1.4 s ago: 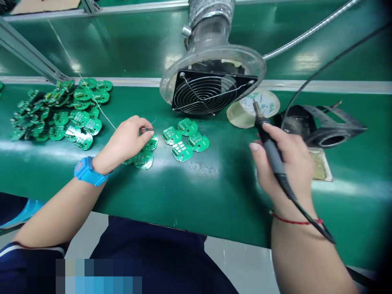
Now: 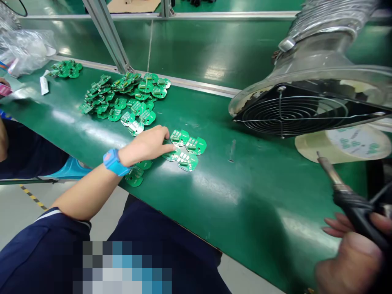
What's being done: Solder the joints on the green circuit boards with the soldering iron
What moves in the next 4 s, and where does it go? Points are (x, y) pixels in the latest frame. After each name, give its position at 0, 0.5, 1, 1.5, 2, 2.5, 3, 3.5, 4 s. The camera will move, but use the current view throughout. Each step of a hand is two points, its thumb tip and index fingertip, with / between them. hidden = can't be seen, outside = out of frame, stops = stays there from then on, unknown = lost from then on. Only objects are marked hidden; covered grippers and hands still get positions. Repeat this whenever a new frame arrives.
soldering iron: hidden hidden (366, 275) (347, 268) (338, 258) (334, 256) (339, 255) (342, 258) (345, 262)
thin solder wire: (149, 57) (140, 76) (191, 79) (216, 86) (207, 100) (213, 105) (205, 107) (208, 108) (209, 102)
green four-board circuit panel: (185, 149) (183, 149) (230, 175) (239, 177) stops
left hand: (174, 147)/(167, 140) (171, 144)/(169, 137) (217, 162)/(219, 158) (220, 161)/(228, 167) (222, 161)/(228, 166) (228, 165)/(228, 171) (229, 161)/(237, 166) (229, 163)/(238, 161) (232, 168)/(237, 169)

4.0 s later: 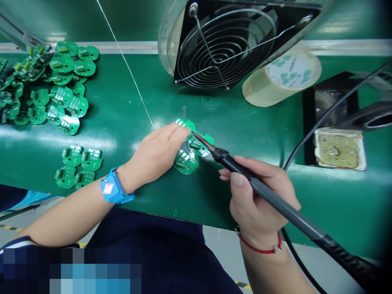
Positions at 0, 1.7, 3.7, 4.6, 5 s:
soldering iron: (276, 200) hidden (249, 204) (249, 189) (249, 194)
thin solder wire: (127, 65) (88, 92) (97, 84) (121, 38) (100, 44)
green four-board circuit panel: (190, 146) (184, 145) (184, 145) (191, 135) (191, 135)
left hand: (180, 140)/(187, 138) (153, 158)/(154, 161) (155, 151)/(162, 144) (180, 157)/(188, 151) (185, 160)/(185, 163)

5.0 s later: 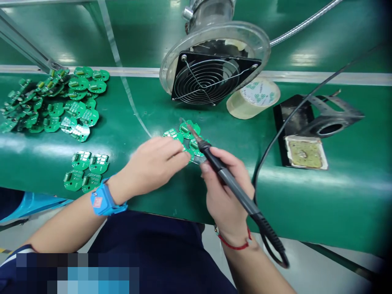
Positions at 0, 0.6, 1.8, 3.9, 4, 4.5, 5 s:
soldering iron: (233, 184) (256, 200) (251, 195) (262, 197) (270, 194) (273, 196) (274, 195)
thin solder wire: (122, 75) (113, 91) (130, 102) (138, 95) (141, 94) (157, 90) (163, 92)
left hand: (183, 160)/(183, 164) (152, 159)/(160, 162) (166, 158)/(170, 160) (168, 153)/(172, 156) (173, 153)/(178, 156) (185, 147)/(189, 152) (193, 151)/(194, 155)
right hand: (205, 164)/(211, 148) (228, 185)/(229, 175) (222, 182)/(222, 175) (236, 183)/(240, 173) (246, 181)/(252, 172) (241, 177)/(244, 171) (244, 178)/(244, 171)

